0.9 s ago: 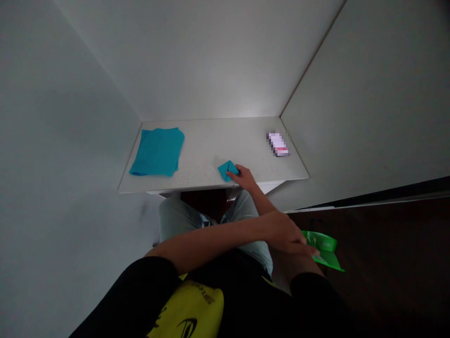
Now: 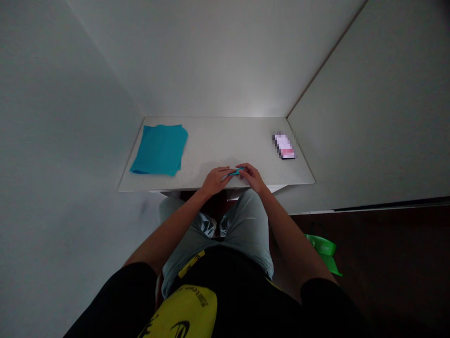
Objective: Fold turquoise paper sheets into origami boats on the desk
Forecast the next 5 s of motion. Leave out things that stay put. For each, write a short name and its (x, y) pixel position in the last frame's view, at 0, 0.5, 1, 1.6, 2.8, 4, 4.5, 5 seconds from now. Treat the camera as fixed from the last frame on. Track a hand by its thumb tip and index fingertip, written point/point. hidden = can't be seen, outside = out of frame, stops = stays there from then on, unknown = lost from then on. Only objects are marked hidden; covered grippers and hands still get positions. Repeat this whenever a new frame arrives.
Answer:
turquoise origami paper: (236, 173) (233, 175) (235, 170) (228, 165) (225, 165) (226, 165) (255, 138) (265, 127)
left hand: (232, 176)/(236, 173) (230, 166)/(232, 173) (227, 162)/(230, 170) (206, 158)/(205, 158) (219, 167)/(219, 156) (217, 166)/(213, 154) (217, 166)/(214, 154) (199, 159)/(191, 147)
right hand: (239, 171)/(236, 168) (236, 170)/(239, 175) (243, 163)/(243, 170) (243, 164)/(247, 168) (225, 178)/(229, 165) (224, 182)/(227, 179) (252, 149)/(256, 148) (249, 152)/(249, 153)

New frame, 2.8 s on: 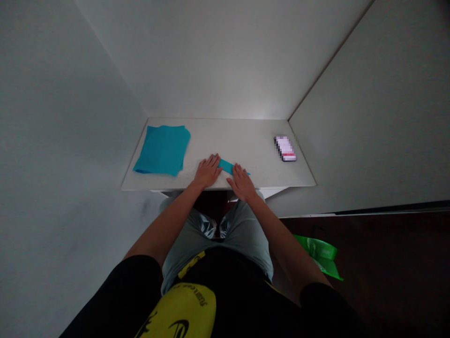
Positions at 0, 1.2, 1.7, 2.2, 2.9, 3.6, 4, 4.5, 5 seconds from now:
turquoise origami paper: (227, 166) (228, 166) (257, 140) (267, 130) stops
turquoise origami paper: (164, 150) (164, 150) (164, 150) (164, 150) (170, 147) (212, 169) (215, 176) (221, 168) (222, 167)
left hand: (220, 168)/(221, 158) (219, 167)/(215, 155) (219, 168)/(216, 155) (202, 159)/(193, 148) (168, 162)/(168, 159) (190, 171)/(183, 171) unknown
right hand: (227, 179)/(231, 167) (225, 183)/(228, 180) (253, 152)/(257, 150) (250, 154)/(250, 155) (250, 153)/(250, 153) (251, 151)/(251, 150) (236, 196)/(230, 178) (238, 176)/(242, 161) (226, 177)/(227, 163)

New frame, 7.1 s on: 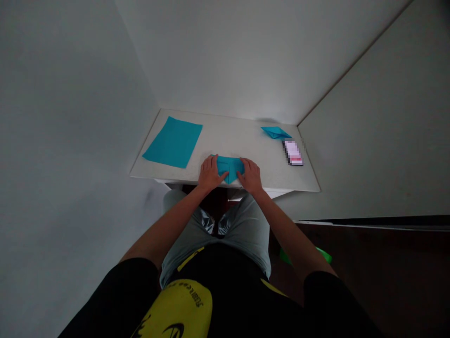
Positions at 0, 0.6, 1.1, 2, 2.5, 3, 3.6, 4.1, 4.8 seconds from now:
turquoise origami paper: (229, 168) (229, 161) (234, 163) (231, 177) (235, 170) (229, 172) (229, 179) (233, 168) (232, 171)
left hand: (227, 171)/(217, 156) (228, 166)/(224, 153) (226, 165)/(231, 160) (226, 180)/(232, 175) (228, 170)/(230, 167) (226, 189)/(226, 170) (211, 187)/(221, 181) (222, 165)/(216, 170) (217, 169)/(220, 163)
right hand: (238, 170)/(239, 159) (228, 171)/(230, 159) (227, 187)/(233, 172) (237, 181)/(239, 170) (224, 183)/(227, 170) (231, 180)/(236, 164) (243, 186)/(239, 176) (251, 166)/(251, 173) (249, 169)/(245, 166)

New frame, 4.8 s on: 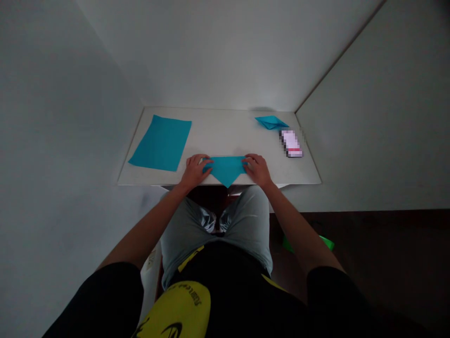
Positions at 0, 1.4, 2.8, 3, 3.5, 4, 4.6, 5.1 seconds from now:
turquoise origami paper: (227, 169) (228, 171) (225, 183) (224, 172) (223, 166) (225, 172) (229, 171) (232, 170)
left hand: (211, 168)/(213, 162) (211, 170)/(210, 162) (209, 184)/(212, 180) (207, 176)/(208, 171) (211, 179)/(210, 174) (210, 179)/(211, 178) (221, 178)/(224, 164) (222, 168)/(227, 158)
right hand: (244, 165)/(240, 161) (241, 166)/(242, 160) (238, 183)/(239, 177) (241, 176)/(243, 178) (238, 176)/(236, 171) (239, 180)/(238, 177) (236, 181)/(236, 175) (230, 169)/(247, 149)

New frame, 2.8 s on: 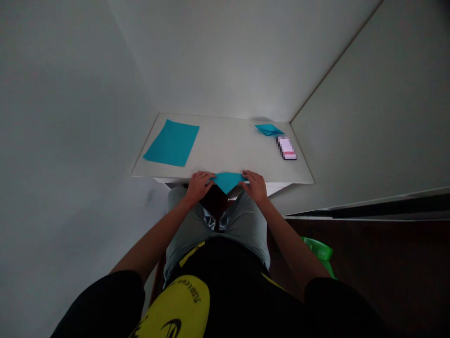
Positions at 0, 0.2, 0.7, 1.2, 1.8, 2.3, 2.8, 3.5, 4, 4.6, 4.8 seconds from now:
turquoise origami paper: (227, 181) (227, 170) (226, 165) (228, 171) (231, 171) (234, 169) (228, 171) (228, 175) (231, 175) (235, 167) (231, 170)
left hand: (213, 181)/(216, 178) (212, 173)/(212, 169) (214, 176)/(214, 172) (214, 176)/(215, 176) (224, 177)/(227, 164) (225, 167)/(229, 159) (221, 174)/(223, 168) (224, 175)/(232, 169) (224, 184)/(226, 169) (225, 161)/(225, 160) (222, 162)/(223, 165)
right hand: (239, 181)/(240, 177) (242, 174)/(244, 177) (239, 175)/(238, 171) (240, 178)/(239, 176) (237, 179)/(238, 175) (233, 167)/(248, 151) (235, 177)/(232, 169) (232, 172)/(225, 163) (239, 187)/(239, 172) (244, 165)/(242, 163) (247, 167)/(239, 168)

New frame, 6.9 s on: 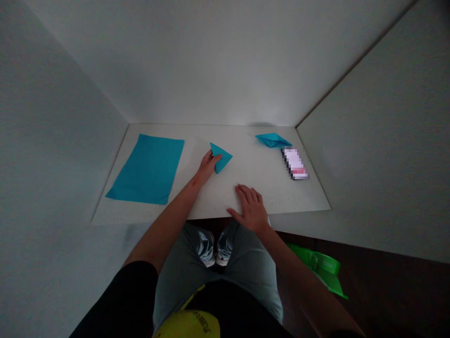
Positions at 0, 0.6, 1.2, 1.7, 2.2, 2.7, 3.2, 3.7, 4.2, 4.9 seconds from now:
turquoise origami paper: (221, 158) (214, 139) (219, 143) (220, 140) (218, 134) (216, 131) (217, 131) (218, 134) (214, 134) (217, 136)
left hand: (222, 150)/(221, 151) (216, 140)/(215, 147) (218, 143)/(221, 143) (213, 136)/(213, 131) (222, 145)/(223, 140) (222, 145)/(214, 125) (224, 145)/(215, 127) (225, 150)/(215, 121) (212, 127)/(211, 140) (212, 128)/(215, 132)
right hand: (227, 209)/(234, 185) (220, 153)/(223, 136) (210, 160)/(212, 130) (214, 152)/(214, 138) (216, 147)/(218, 151) (223, 136)/(220, 129) (222, 133)/(222, 123) (226, 128)/(219, 131) (217, 139)/(221, 140) (219, 135)/(224, 138)

